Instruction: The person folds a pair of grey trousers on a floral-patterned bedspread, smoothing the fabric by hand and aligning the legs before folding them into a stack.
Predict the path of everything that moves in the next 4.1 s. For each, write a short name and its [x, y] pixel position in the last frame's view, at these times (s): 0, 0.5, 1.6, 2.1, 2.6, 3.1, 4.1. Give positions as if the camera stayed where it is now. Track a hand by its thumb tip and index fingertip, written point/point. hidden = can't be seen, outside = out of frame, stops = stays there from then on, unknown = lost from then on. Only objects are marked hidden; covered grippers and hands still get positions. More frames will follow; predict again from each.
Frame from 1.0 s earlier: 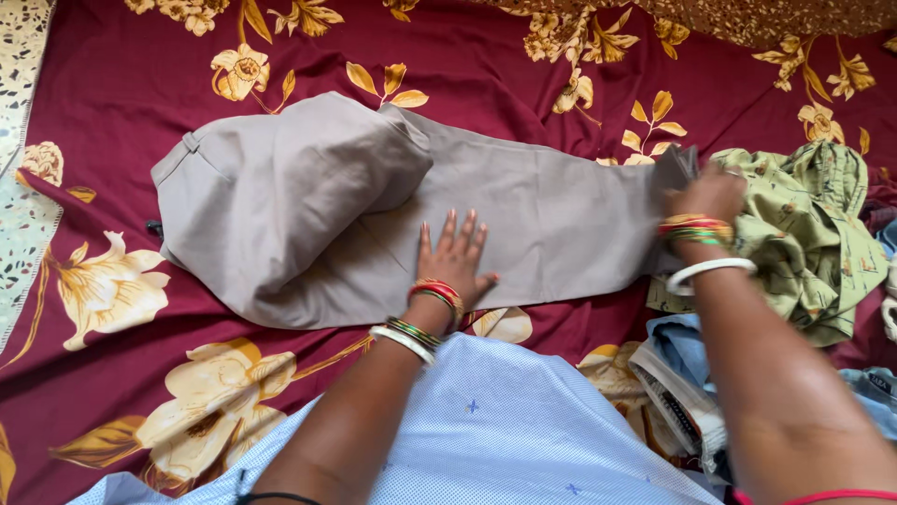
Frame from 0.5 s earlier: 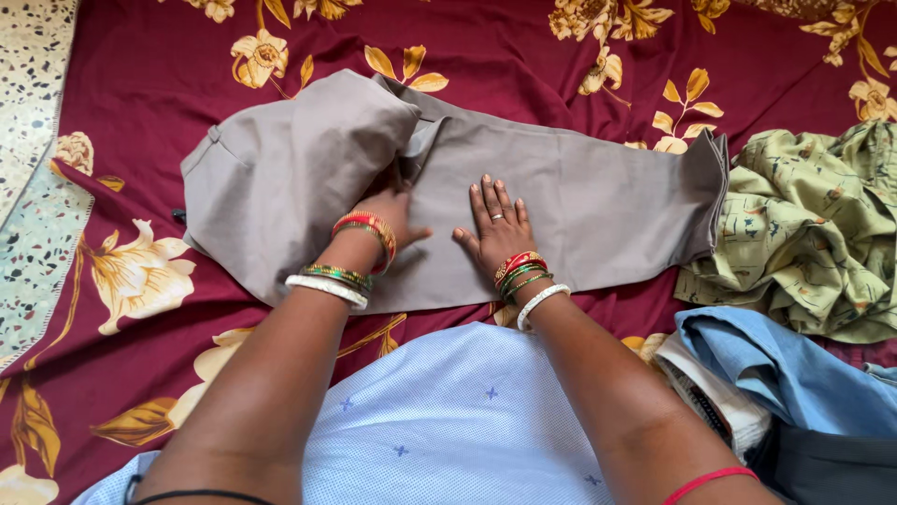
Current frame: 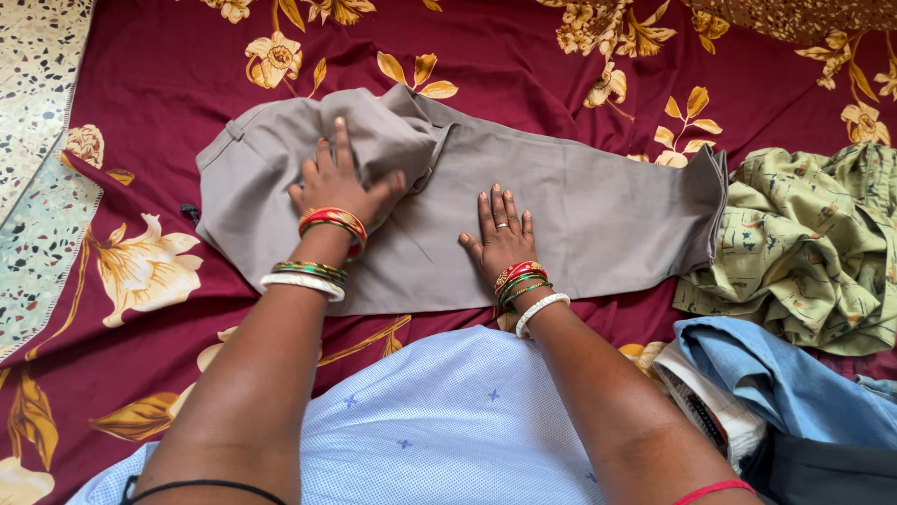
grey trousers: [446, 208] [451, 209] [412, 196] [413, 197] [423, 183] stops
left hand: [392, 177]/[332, 118] [343, 180]/[305, 138] [369, 202]/[331, 152] [375, 121]/[362, 97] [381, 101]/[381, 85] [416, 164]/[395, 117] [365, 304]/[394, 215]
right hand: [461, 236]/[483, 192] [459, 234]/[483, 191] [456, 234]/[475, 191] [487, 164]/[489, 133] [504, 125]/[510, 120] [474, 177]/[496, 133] [445, 294]/[443, 227]

